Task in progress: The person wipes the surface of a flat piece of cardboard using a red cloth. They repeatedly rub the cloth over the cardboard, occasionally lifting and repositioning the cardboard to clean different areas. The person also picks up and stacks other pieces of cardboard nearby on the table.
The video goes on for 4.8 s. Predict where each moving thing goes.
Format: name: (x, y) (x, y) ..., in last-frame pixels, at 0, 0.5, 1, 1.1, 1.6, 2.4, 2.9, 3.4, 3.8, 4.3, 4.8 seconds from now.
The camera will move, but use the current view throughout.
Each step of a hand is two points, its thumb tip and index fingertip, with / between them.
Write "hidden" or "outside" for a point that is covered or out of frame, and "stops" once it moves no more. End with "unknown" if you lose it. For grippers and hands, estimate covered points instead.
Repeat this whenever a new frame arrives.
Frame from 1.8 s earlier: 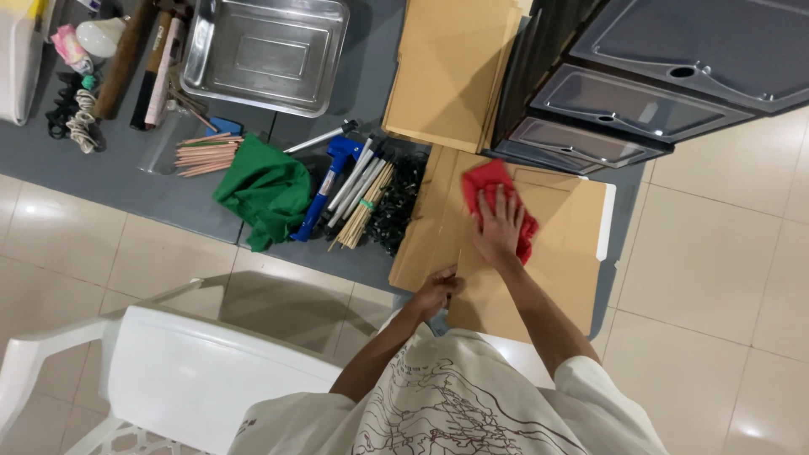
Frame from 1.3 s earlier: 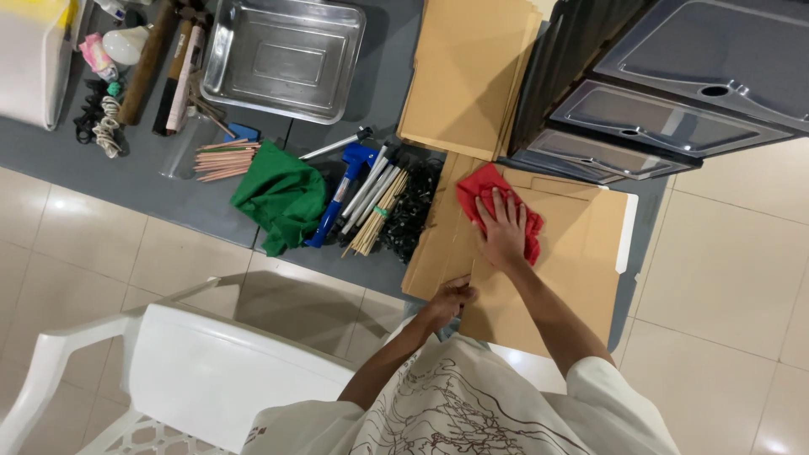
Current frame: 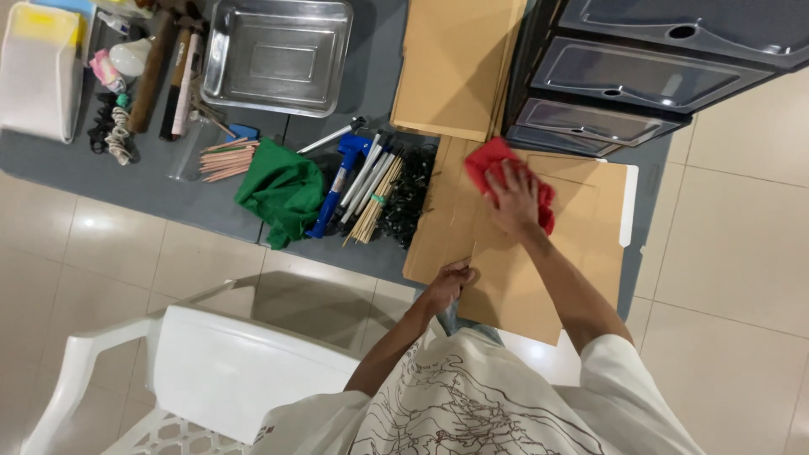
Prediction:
red cloth: (509, 186) (549, 208) (557, 237) (560, 231) (556, 253) (544, 261) (541, 264) (537, 269) (592, 280) (546, 293) (594, 288)
tan cardboard folder: (522, 257) (523, 263) (521, 261) (519, 257) (490, 261) (430, 133) (461, 76) (463, 100) stops
tan cardboard folder: (597, 243) (597, 243) (597, 243) (597, 243) (597, 243) (597, 243) (597, 243) (597, 243) (582, 271) (558, 287) (552, 280)
left hand: (468, 277)/(475, 261) (472, 280)/(478, 263) (467, 278)/(473, 260) (466, 281)/(475, 261) (444, 270)/(448, 257) (387, 150)/(388, 135) (411, 96)/(413, 82) (439, 121)/(431, 110) (489, 284)/(492, 278) (506, 284)/(502, 278) (490, 281)/(494, 267)
right hand: (486, 195)/(488, 170) (519, 205)/(532, 185) (536, 234)/(552, 214) (536, 233)/(551, 212) (533, 246)/(550, 230) (522, 255)/(540, 239) (519, 257)/(540, 242) (518, 261)/(541, 246) (572, 269)/(599, 260) (525, 296)/(545, 278) (572, 287)/(596, 268)

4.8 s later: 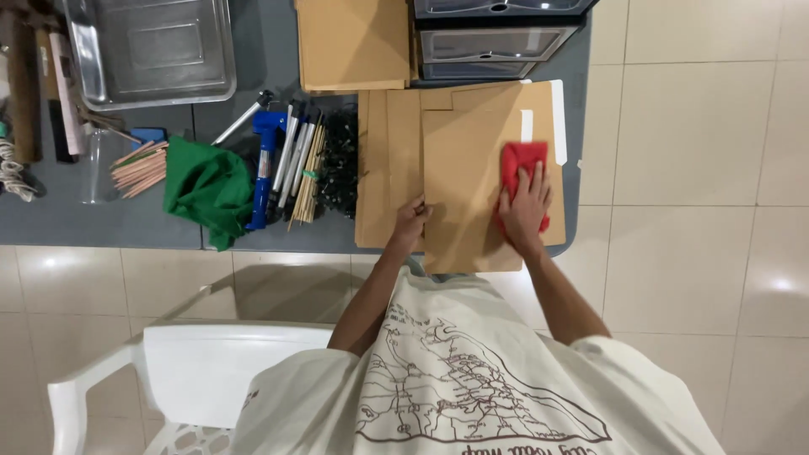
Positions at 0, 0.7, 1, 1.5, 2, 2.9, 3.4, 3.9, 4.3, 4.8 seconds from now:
red cloth: (525, 186) (500, 195) (489, 142) (458, 240) (454, 176) (437, 214) (492, 240) (437, 209) (488, 161) (432, 121)
tan cardboard folder: (475, 191) (468, 188) (462, 192) (454, 196) (453, 191) (434, 192) (430, 183) (439, 171) (437, 170) (431, 165)
left hand: (431, 209)/(432, 195) (428, 208)/(431, 193) (426, 210)/(429, 196) (418, 204)/(424, 196) (421, 205)/(425, 198) (401, 181)/(421, 188) (399, 198)/(403, 198) (411, 190)/(416, 175) (410, 198)/(417, 179) (409, 198)/(412, 185)
right hand: (504, 191)/(521, 165) (481, 202)/(492, 176) (467, 135)/(485, 113) (445, 248)/(450, 222) (437, 177)/(452, 154) (414, 206)/(440, 186) (472, 218)/(481, 203) (422, 211)/(436, 187) (464, 152)/(486, 127) (407, 133)/(408, 104)

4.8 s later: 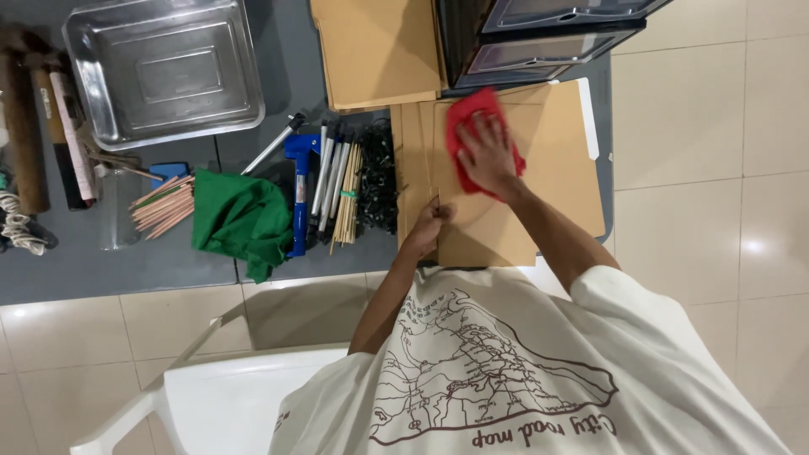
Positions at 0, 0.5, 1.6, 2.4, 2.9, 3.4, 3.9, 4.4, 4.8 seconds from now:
red cloth: (483, 140) (486, 142) (522, 224) (488, 242) (533, 226) (533, 232) (531, 231) (550, 215) (512, 236)
tan cardboard folder: (487, 183) (499, 187) (493, 206) (482, 211) (408, 222) (377, 123) (377, 54) (391, 90) (391, 90)
tan cardboard folder: (556, 164) (556, 164) (556, 164) (556, 164) (556, 164) (556, 164) (556, 164) (553, 205) (526, 213)
left hand: (452, 215)/(453, 203) (455, 218)/(459, 203) (443, 212)/(449, 210) (444, 213)/(450, 209) (369, 215)/(375, 216) (339, 134)/(343, 144) (344, 79)/(317, 50) (475, 216)/(471, 196) (468, 225)/(466, 213)
right hand: (457, 153)/(457, 124) (459, 147)/(467, 120) (501, 232)/(511, 207) (470, 260)/(467, 236) (511, 222)/(529, 202) (511, 227)/(529, 207) (510, 229)/(525, 207) (528, 206)/(553, 189) (487, 240)/(505, 214)

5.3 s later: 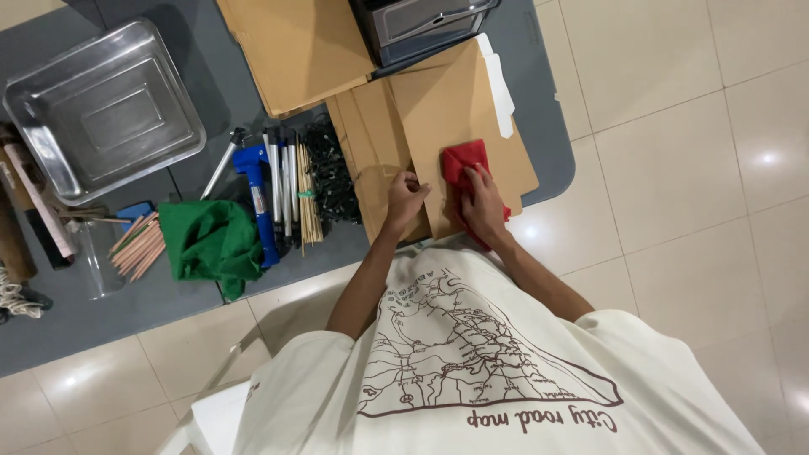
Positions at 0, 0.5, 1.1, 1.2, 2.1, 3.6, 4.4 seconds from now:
red cloth: (471, 190) (460, 193) (434, 145) (437, 171) (443, 202) (489, 137) (461, 114)
tan cardboard folder: (456, 152) (462, 152) (451, 148) (453, 147) (462, 149) (475, 136) (482, 130)
left hand: (429, 184)/(418, 178) (424, 179)/(427, 171) (420, 183)/(422, 168) (418, 185)/(420, 169) (406, 177)/(417, 173) (427, 181)/(429, 175) (429, 190)/(430, 179)
right hand: (468, 195)/(468, 168) (444, 209)/(438, 181) (417, 163)/(414, 139) (422, 192)/(418, 166) (428, 224)/(422, 195) (472, 151)/(480, 119) (446, 135)/(445, 100)

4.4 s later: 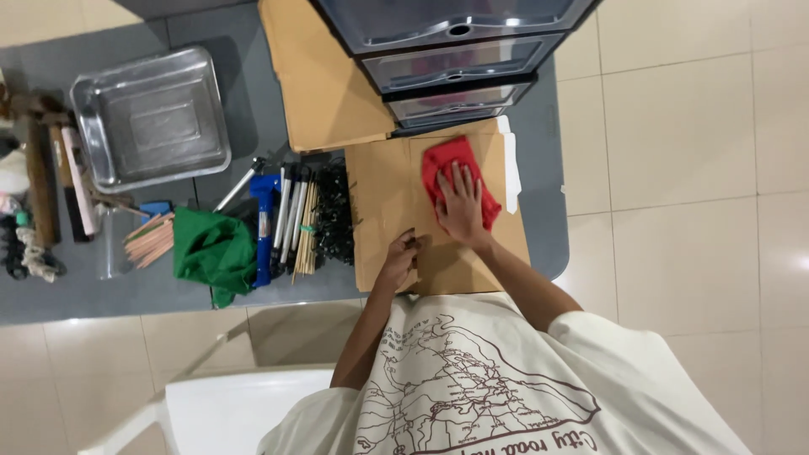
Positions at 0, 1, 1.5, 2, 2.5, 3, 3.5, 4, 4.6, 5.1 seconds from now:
red cloth: (458, 185) (444, 223) (485, 170) (449, 245) (470, 252) (521, 245) (497, 245) (451, 212) (464, 190) (396, 222)
tan cardboard folder: (463, 215) (459, 218) (459, 220) (459, 221) (477, 227) (452, 204) (428, 211) (427, 207) (427, 208) (426, 222)
left hand: (421, 245)/(424, 234) (419, 245)/(422, 239) (416, 240)/(422, 238) (397, 231)/(419, 233) (438, 243)/(454, 233) (410, 240)/(408, 241) (399, 232)/(396, 237) (401, 230)/(397, 231) (403, 235)/(398, 237) (394, 253)/(396, 235)
right hand: (441, 201)/(445, 170) (431, 245)/(422, 221) (460, 177)/(473, 144) (423, 272)/(430, 238) (451, 253)/(462, 222) (507, 252)/(511, 214) (487, 234)/(494, 216) (431, 220)/(432, 195) (445, 193)/(449, 167) (385, 242)/(375, 219)

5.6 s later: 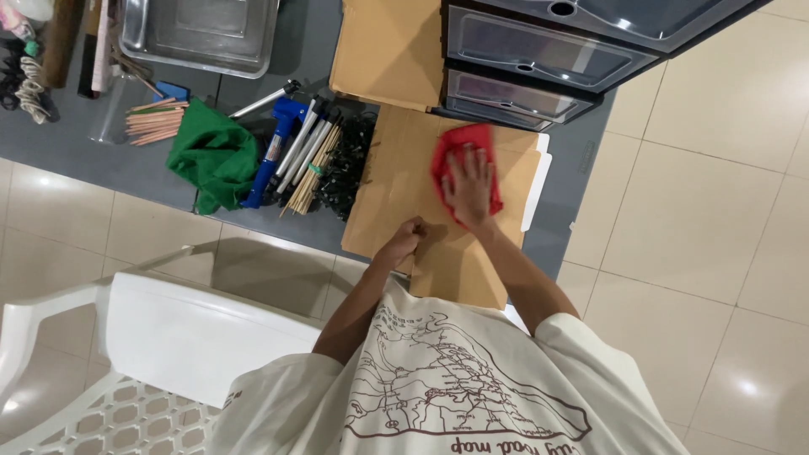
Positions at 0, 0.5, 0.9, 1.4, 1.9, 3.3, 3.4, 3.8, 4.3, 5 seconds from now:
red cloth: (466, 173) (499, 214) (441, 259) (481, 248) (480, 232) (476, 229) (479, 230) (460, 243) (497, 262) (475, 255)
tan cardboard folder: (468, 224) (470, 224) (468, 214) (398, 187) (382, 97) (409, 56) stops
tan cardboard folder: hidden hidden hidden (480, 197) (480, 211) (484, 209) (483, 211) (483, 212) (477, 212) (462, 211)
left hand: (422, 237)/(429, 231) (431, 232)/(427, 233) (427, 228)/(433, 224) (349, 203)/(348, 200) (326, 124)/(327, 120) (428, 224)/(425, 211) (426, 228)/(420, 211) (432, 231)/(419, 214) (425, 223)/(419, 223) (414, 227)/(406, 222)
right hand: (446, 177)/(452, 152) (481, 208)/(493, 186) (425, 278)/(417, 259) (464, 241)/(474, 220) (460, 228)/(477, 207) (455, 228)/(475, 207) (458, 226)/(477, 206) (448, 244)/(455, 221) (494, 254)/(505, 236) (482, 257)/(495, 228)

